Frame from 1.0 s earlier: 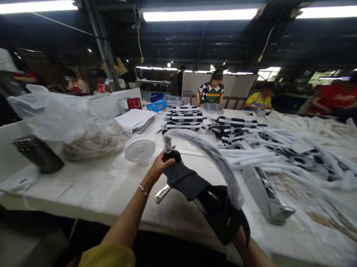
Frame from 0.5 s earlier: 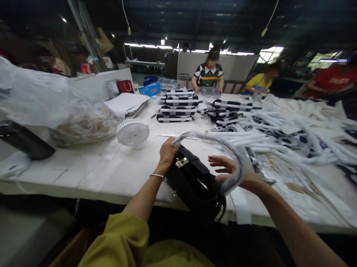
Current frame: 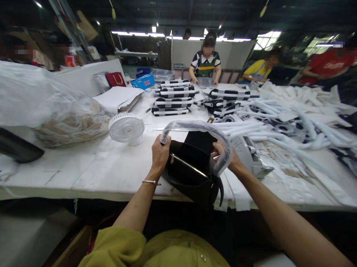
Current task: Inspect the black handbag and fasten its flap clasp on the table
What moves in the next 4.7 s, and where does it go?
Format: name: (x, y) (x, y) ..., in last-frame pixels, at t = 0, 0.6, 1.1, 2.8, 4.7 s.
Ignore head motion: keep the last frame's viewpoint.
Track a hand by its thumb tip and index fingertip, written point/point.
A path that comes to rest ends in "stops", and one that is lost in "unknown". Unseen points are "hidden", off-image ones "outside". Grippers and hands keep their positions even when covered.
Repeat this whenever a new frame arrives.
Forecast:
black handbag with plastic-wrapped handle: (191, 169) (190, 169) (190, 173) (184, 172) hidden
left hand: (170, 137)/(170, 142) (176, 163)/(168, 150) (184, 162)/(191, 155) (185, 175)/(201, 171) unknown

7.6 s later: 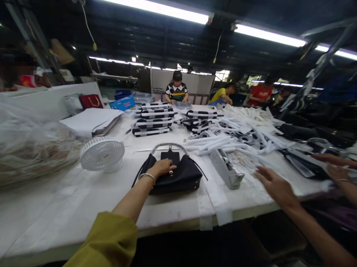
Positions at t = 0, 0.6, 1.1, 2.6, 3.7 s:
left hand: (175, 166)/(171, 167) (163, 181)/(166, 174) (169, 181)/(169, 180) (172, 177)/(171, 178) (169, 176)/(173, 176)
right hand: (256, 168)/(251, 166) (172, 182)/(171, 178) (177, 181)/(174, 180) (177, 181)/(173, 180) (178, 172)/(175, 172)

